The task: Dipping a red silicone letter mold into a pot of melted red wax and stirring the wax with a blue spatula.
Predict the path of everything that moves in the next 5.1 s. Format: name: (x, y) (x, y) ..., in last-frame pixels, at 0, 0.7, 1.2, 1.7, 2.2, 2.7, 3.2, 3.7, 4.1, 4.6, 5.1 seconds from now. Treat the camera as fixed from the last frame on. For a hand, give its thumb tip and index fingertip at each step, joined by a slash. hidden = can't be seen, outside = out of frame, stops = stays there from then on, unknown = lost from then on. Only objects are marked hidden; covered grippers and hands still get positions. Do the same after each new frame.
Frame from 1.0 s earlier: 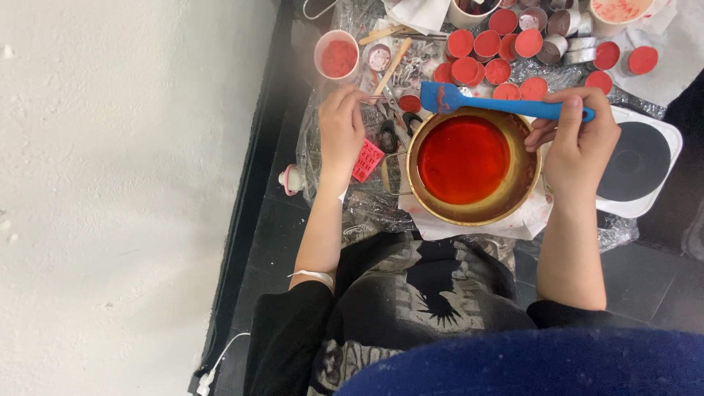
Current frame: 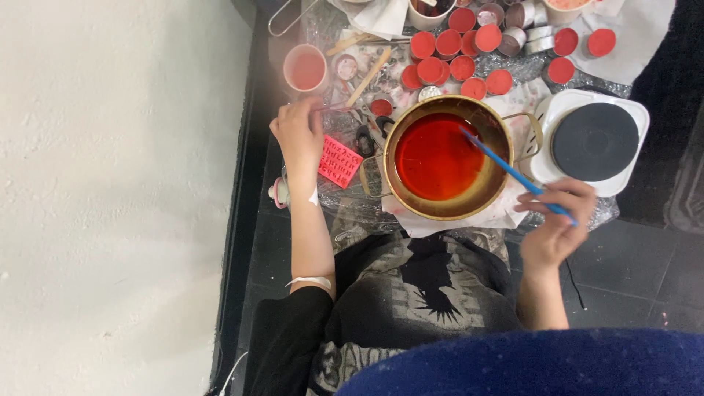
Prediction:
blue silicone spatula: (515, 174) (487, 182) (473, 190) (497, 200) (488, 186) (474, 202) (422, 189) (400, 174) (400, 174) (374, 158) (382, 148)
red tealight in metal cup: (474, 89) (474, 89) (474, 89) (474, 89) (474, 89) (474, 89) (474, 89) (477, 96) (486, 86) (467, 141) (509, 88)
left hand: (317, 114)/(319, 103) (372, 171)/(360, 152) (370, 162)/(366, 151) (369, 164)/(367, 153) (360, 153)/(360, 143) (366, 162)/(364, 152) (418, 207)/(424, 184) (399, 191)/(403, 174) (398, 191)/(403, 175) (367, 159)/(364, 143) (366, 148)/(352, 126)
right hand: (567, 217)/(545, 193) (505, 199)/(507, 196) (501, 202)/(492, 207) (529, 211)/(507, 224) (523, 196)/(507, 208) (492, 207)/(489, 219) (431, 228)/(436, 180) (479, 111)/(468, 87) (485, 105)/(477, 79) (462, 160)/(474, 135) (508, 99)/(519, 65)

